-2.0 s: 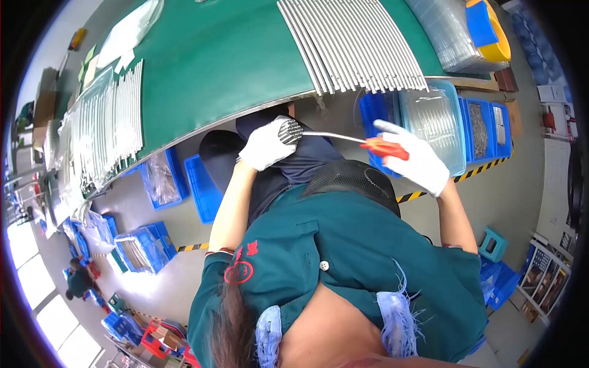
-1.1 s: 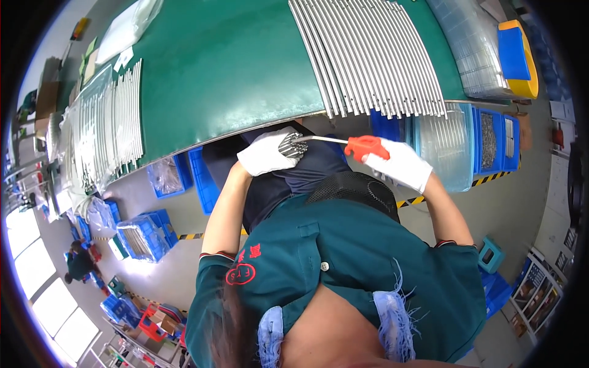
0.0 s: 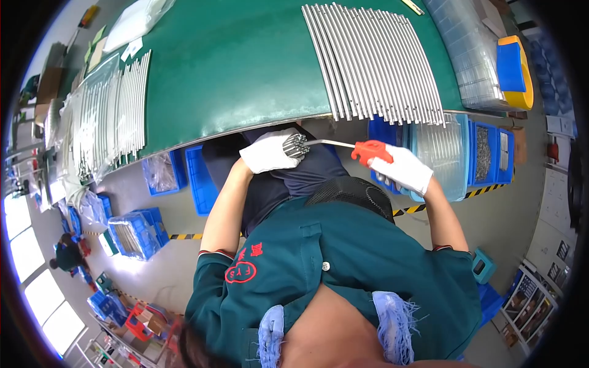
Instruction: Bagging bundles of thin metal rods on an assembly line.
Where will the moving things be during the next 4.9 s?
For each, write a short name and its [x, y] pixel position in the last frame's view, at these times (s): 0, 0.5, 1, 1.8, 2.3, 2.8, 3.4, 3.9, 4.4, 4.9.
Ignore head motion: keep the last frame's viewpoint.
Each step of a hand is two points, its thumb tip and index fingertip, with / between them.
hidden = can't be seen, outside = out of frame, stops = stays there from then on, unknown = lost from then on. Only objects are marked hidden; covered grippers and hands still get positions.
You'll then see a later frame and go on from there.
orange air blow gun: [370, 152] [374, 149] [373, 158] [373, 156] [374, 150] [372, 149] [368, 147] [373, 160] [416, 171] [419, 196]
left hand: [299, 162]/[298, 147] [299, 160]/[297, 148] [299, 161]/[299, 148] [298, 149]/[299, 141] [301, 150]/[300, 143] [301, 151]/[301, 142] [303, 152]/[301, 138] [300, 153]/[300, 141] stops
right hand: [368, 162]/[365, 153] [370, 161]/[368, 147] [373, 164]/[369, 151] [372, 164]/[369, 150] [372, 160]/[372, 147] [371, 159]/[370, 146] [366, 157]/[365, 143] [372, 168]/[367, 152] [413, 179]/[411, 174] [414, 196]/[425, 191]

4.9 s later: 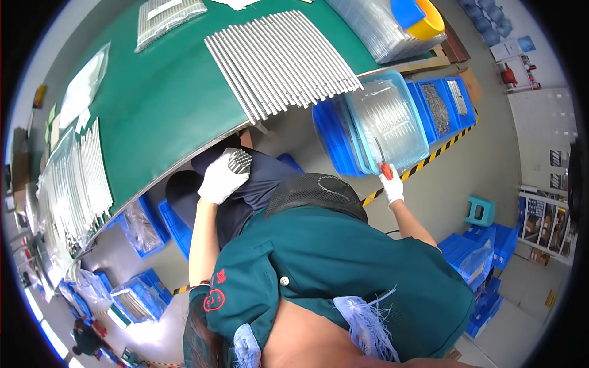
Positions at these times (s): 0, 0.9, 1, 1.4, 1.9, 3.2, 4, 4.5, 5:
bundle of thin metal rods: [237, 163] [205, 210] [206, 213] [211, 216] [212, 226] [220, 231] [218, 228] [205, 221] [209, 210]
left hand: [247, 170]/[247, 160] [220, 211]/[203, 198] [225, 215]/[207, 199] [231, 216]/[206, 201] [232, 225]/[207, 210] [232, 239]/[219, 214] [231, 234]/[217, 213] [218, 211]/[206, 207] [159, 213]/[165, 206]
right hand: [380, 172]/[389, 163] [233, 207]/[211, 188] [220, 221]/[194, 200] [220, 222]/[194, 205] [225, 229]/[196, 218] [236, 236]/[202, 227] [234, 235]/[204, 223] [222, 225]/[197, 198] [223, 226]/[222, 215]

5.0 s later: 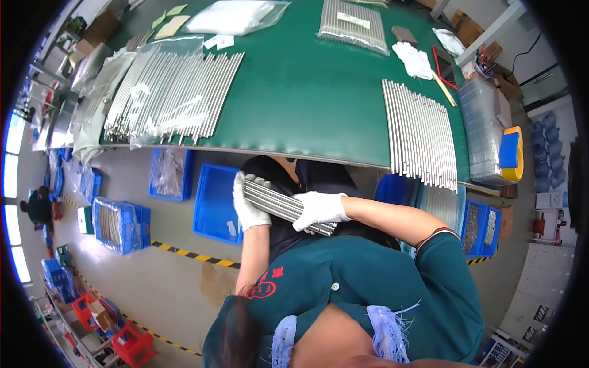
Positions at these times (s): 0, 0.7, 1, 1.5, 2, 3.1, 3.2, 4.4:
bundle of thin metal rods: [287, 207] [303, 191] [309, 187] [315, 185] [319, 187] stops
orange air blow gun: hidden hidden hidden [422, 250] [409, 257] [397, 219] [397, 219] [391, 214]
left hand: [235, 176]/[243, 174] [298, 198]/[294, 186] [331, 187]/[323, 173] [328, 189]/[330, 175] [330, 189]/[329, 178] [333, 197]/[327, 180] stops
right hand: [295, 229]/[294, 218] [308, 176]/[307, 177] [312, 169]/[313, 172] [396, 249]/[389, 256] [401, 258]/[406, 264] [395, 232]/[394, 223] [394, 231]/[392, 224] [389, 224]/[389, 231]

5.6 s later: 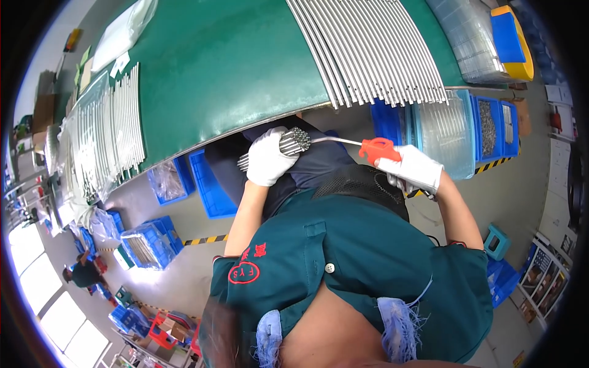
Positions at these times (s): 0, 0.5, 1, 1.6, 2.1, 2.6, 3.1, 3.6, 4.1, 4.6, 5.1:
orange air blow gun: [377, 150] [377, 152] [378, 150] [373, 148] [374, 143] [372, 147] [371, 146] [367, 141] [369, 144] [373, 141] [366, 141]
left hand: [301, 143]/[287, 132] [300, 144]/[287, 133] [295, 146]/[289, 131] stops
right hand: [374, 165]/[384, 174] [375, 164]/[385, 172] [374, 165]/[383, 171] [373, 163]/[380, 169] [372, 161]/[380, 164] [372, 160]/[381, 166] [369, 164]/[377, 167] [366, 157]/[373, 161] [368, 159]/[377, 163] [370, 158]/[378, 161] [363, 156]/[374, 159]

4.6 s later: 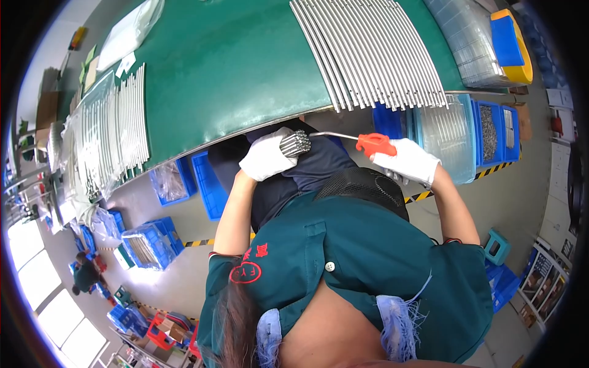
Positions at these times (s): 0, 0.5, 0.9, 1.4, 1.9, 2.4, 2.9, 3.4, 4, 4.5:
bundle of thin metal rods: [289, 145] [289, 145] [289, 145] [287, 143] [289, 142] [282, 152] [267, 170] [257, 179] [264, 193] [269, 188]
orange air blow gun: [374, 144] [367, 145] [374, 149] [420, 158] [429, 177] [429, 178] hidden hidden hidden hidden
left hand: [295, 154]/[297, 142] [297, 153]/[293, 139] [296, 152]/[299, 140] [295, 150]/[293, 136] [297, 149]/[294, 134] [301, 147]/[296, 135] [281, 178]/[267, 159] [274, 185]/[253, 163] [282, 199]/[261, 178] [284, 186]/[255, 173]
right hand: [371, 162]/[379, 165] [364, 159]/[375, 162] [373, 163]/[379, 167] [414, 169]/[415, 164] [422, 179]/[431, 171] [415, 202]/[418, 206] [274, 191]/[257, 150] [261, 199]/[247, 165] [269, 210]/[243, 181] [269, 208]/[250, 173]

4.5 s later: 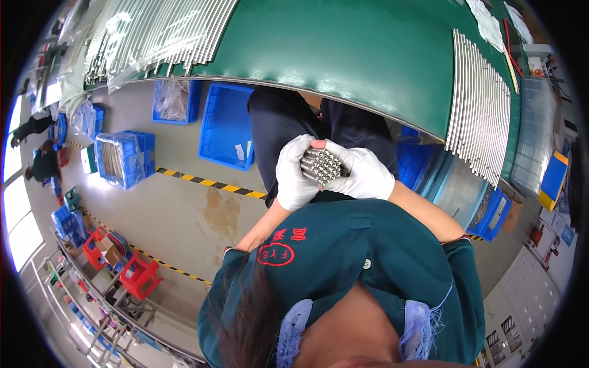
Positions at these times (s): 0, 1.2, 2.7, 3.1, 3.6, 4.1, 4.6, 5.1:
bundle of thin metal rods: [322, 166] [316, 179] [258, 139] outside outside [379, 15] [379, 21] [368, 52]
clear plastic bag: [147, 37] [147, 37] [147, 37] [147, 37] [147, 37] [147, 37] [138, 15] outside
left hand: [328, 168]/[311, 142] [323, 197]/[323, 165] [215, 113]/[227, 93] outside [400, 20]/outside outside [153, 41]/[151, 36] outside
right hand: [320, 189]/[315, 142] [324, 201]/[306, 156] [368, 175]/[355, 151] [376, 96]/[397, 41] [320, 44]/[329, 3] [374, 29]/[362, 29] [379, 24]/[367, 27] [381, 98]/[354, 73]

